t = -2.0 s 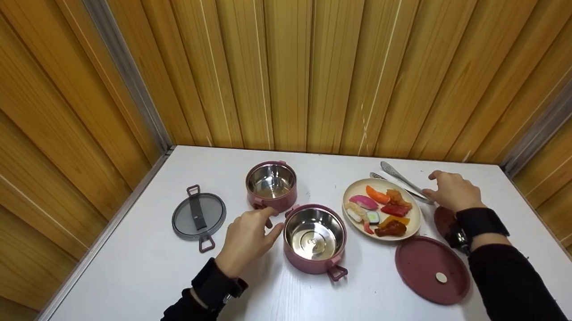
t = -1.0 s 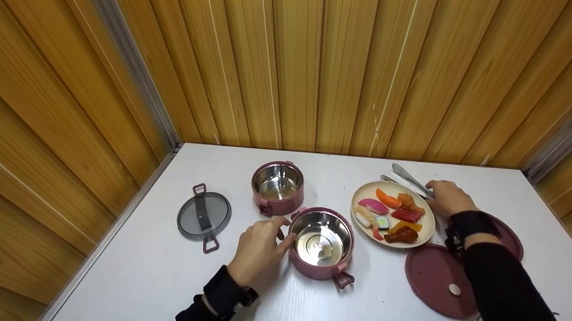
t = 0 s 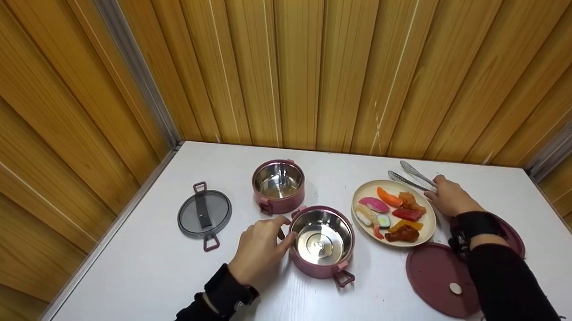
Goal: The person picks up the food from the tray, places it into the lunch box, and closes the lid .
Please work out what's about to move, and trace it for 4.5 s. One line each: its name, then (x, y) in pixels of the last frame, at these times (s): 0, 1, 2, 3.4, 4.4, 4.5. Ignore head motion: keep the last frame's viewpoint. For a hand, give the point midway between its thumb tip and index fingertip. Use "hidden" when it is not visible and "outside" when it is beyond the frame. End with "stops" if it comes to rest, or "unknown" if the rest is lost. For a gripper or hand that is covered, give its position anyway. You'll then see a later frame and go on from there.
metal tongs: (420, 181) (429, 184) (443, 181) (404, 212) (393, 218) (392, 219)
right hand: (437, 193) (443, 196) (451, 191) (409, 216) (398, 220) (398, 221)

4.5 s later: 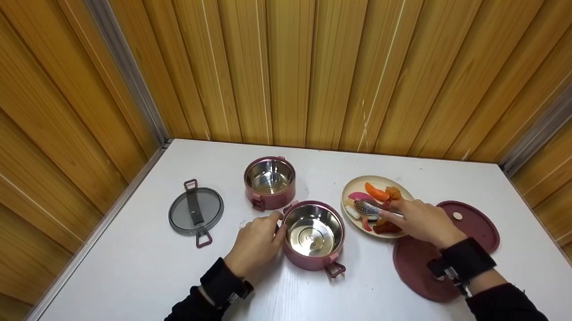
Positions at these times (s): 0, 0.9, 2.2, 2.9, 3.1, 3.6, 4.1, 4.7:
right hand: (385, 214) (386, 217) (390, 223) (385, 220) (386, 223) stops

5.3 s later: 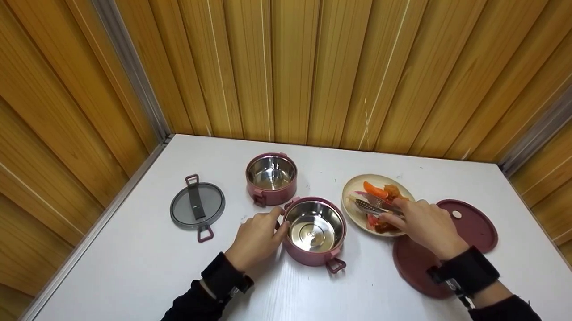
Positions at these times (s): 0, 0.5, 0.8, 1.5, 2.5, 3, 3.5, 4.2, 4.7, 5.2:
metal tongs: (381, 207) (383, 205) (382, 203) (371, 203) (334, 217) (329, 228) (325, 232) (325, 232) (326, 232) (331, 223)
shrimp sushi with red tail: (360, 205) (362, 203) (360, 202) (349, 199) (313, 217) (306, 229) (306, 236) stops
right hand: (393, 217) (394, 216) (393, 213) (383, 213) (350, 228) (342, 234) (339, 242) (340, 241) (341, 242) (343, 230)

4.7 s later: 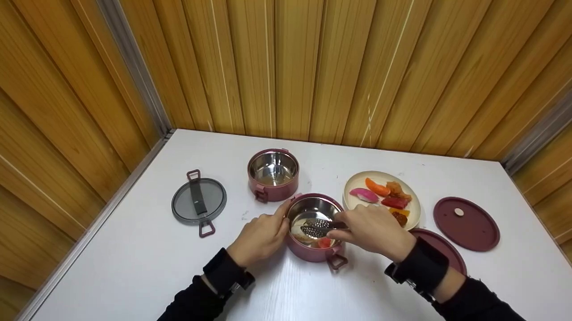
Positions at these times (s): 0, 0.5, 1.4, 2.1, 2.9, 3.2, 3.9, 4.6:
metal tongs: (328, 228) (334, 219) (374, 190) (401, 186) (405, 188) (411, 190) stops
right hand: (343, 238) (345, 227) (383, 201) (408, 195) (415, 198) (422, 202) stops

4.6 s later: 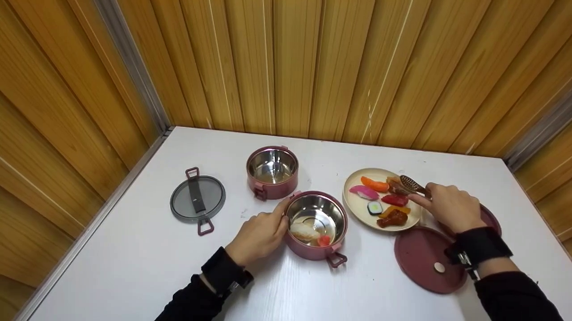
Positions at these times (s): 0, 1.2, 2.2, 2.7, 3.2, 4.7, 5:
metal tongs: (415, 189) (417, 188) (412, 185) (399, 185) (377, 193) (329, 215) (325, 220)
golden fried chicken piece: (397, 185) (397, 182) (392, 177) (377, 177) (354, 183) (309, 209) (306, 214)
right hand: (424, 203) (425, 199) (421, 196) (409, 198) (391, 206) (342, 222) (338, 225)

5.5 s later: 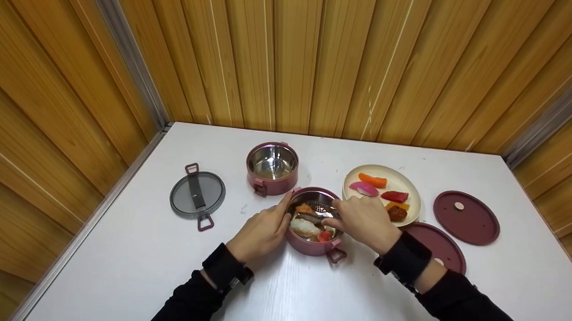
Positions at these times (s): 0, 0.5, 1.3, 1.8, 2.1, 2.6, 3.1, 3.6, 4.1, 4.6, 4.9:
metal tongs: (324, 217) (325, 215) (350, 197) (378, 189) (394, 185) (415, 191) (418, 196) stops
right hand: (338, 222) (338, 221) (361, 207) (389, 203) (404, 202) (424, 204) (430, 210) stops

